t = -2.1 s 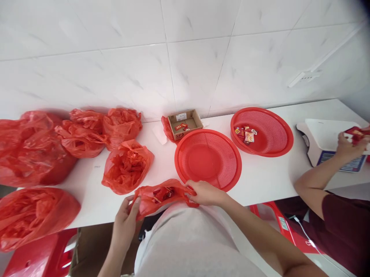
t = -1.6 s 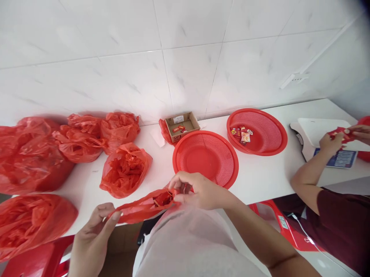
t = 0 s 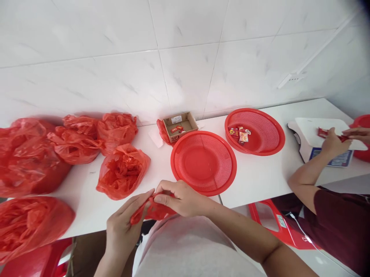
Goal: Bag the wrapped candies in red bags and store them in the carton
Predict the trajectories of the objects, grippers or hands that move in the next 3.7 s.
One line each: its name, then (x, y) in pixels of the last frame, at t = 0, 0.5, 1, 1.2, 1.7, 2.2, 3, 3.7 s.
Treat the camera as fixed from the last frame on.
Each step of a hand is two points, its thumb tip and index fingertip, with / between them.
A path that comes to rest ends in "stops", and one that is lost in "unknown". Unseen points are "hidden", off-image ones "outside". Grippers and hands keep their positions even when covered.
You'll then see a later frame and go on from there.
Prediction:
red plastic bag: (157, 209) (164, 188) (164, 197) (172, 201) (155, 196) (158, 197) (152, 205) (118, 231)
left hand: (147, 205)/(152, 194) (133, 213)/(143, 214) (134, 195)/(144, 200) (164, 194)/(167, 199) (158, 192)/(161, 187) (155, 198)/(154, 196) (143, 198)/(147, 193) unknown
right hand: (156, 199)/(156, 201) (182, 164)/(184, 171) (167, 174)/(169, 178) (149, 191)/(152, 193) (161, 181)/(161, 179) (161, 193)/(153, 184) (154, 196)/(154, 196) (137, 212)/(138, 214)

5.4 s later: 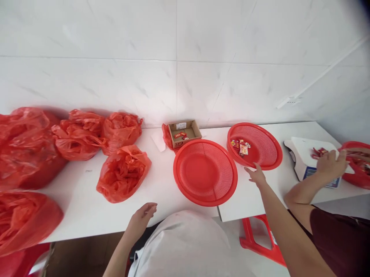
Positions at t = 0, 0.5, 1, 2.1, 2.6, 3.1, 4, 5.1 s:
red plastic bag: hidden hidden hidden (66, 142) (183, 161) (170, 173) (176, 194) (164, 203)
red plastic basket: (205, 172) (220, 161) (276, 149) stops
red plastic basket: (254, 146) (259, 135) (192, 171) (200, 164) stops
yellow and purple wrapped candy: (234, 143) (234, 133) (174, 174) (184, 167) stops
dark brown wrapped candy: hidden hidden (190, 177) (198, 171) stops
pale orange candy packet: (244, 149) (245, 138) (192, 168) (205, 162) stops
pair of small red and white candies: (245, 143) (243, 127) (189, 156) (202, 153) stops
left hand: (156, 207)/(157, 207) (198, 177)/(190, 171) (170, 193)/(171, 192) (40, 146)/(41, 156) (170, 184)/(172, 195) (165, 188)/(162, 202) (169, 198)/(171, 196) (146, 201)/(142, 195)

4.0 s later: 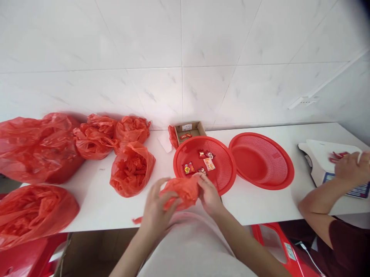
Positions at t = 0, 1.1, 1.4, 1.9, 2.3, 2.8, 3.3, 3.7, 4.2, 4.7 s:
red plastic bag: (179, 193) (169, 202) (167, 202) (161, 195) (162, 202) (171, 196) (165, 199) (168, 197) (164, 200) (159, 202)
yellow and purple wrapped candy: (188, 168) (188, 169) (191, 168) (182, 185) (174, 200) (180, 192) (179, 193) (178, 193) hidden hidden
dark brown wrapped candy: (202, 172) (202, 172) (202, 172) (202, 172) (202, 172) (201, 172) (169, 201) (168, 197) (168, 200) (161, 199)
pale orange candy packet: (209, 164) (209, 164) (209, 164) (209, 164) (209, 164) (209, 164) (209, 164) (208, 164) (172, 197) (160, 196)
left hand: (172, 197)/(174, 195) (152, 199)/(148, 193) (153, 216)/(148, 212) (151, 215)/(153, 221) (141, 203)/(144, 189) (151, 202)/(150, 192) (155, 202)/(150, 186) (150, 201)/(145, 185) (153, 201)/(147, 186) (141, 202)/(137, 191)
right hand: (197, 176)/(196, 180) (189, 174)/(183, 166) (189, 167)/(186, 161) unknown

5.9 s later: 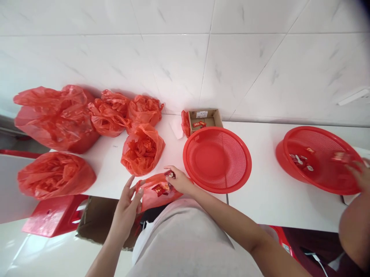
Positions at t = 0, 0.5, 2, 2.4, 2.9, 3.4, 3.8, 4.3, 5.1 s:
red plastic bag: (157, 192) (157, 192) (149, 196) (156, 207) (158, 212) (164, 197) (175, 185) (180, 197) (169, 198)
left hand: (143, 188)/(134, 174) (141, 192)/(133, 178) (131, 212)/(131, 190) (159, 195)/(163, 206) (155, 211)/(166, 211) (153, 200)/(162, 191) (152, 215)/(160, 229) (171, 188)/(175, 196) (163, 190)/(163, 187)
right hand: (168, 178)/(164, 168) (171, 182)/(166, 171) (171, 199)/(167, 197) (161, 207)/(152, 201) (164, 191)/(152, 187) (172, 179)/(183, 187) (186, 155)/(193, 164) (168, 180)/(168, 179) (173, 188)/(169, 184)

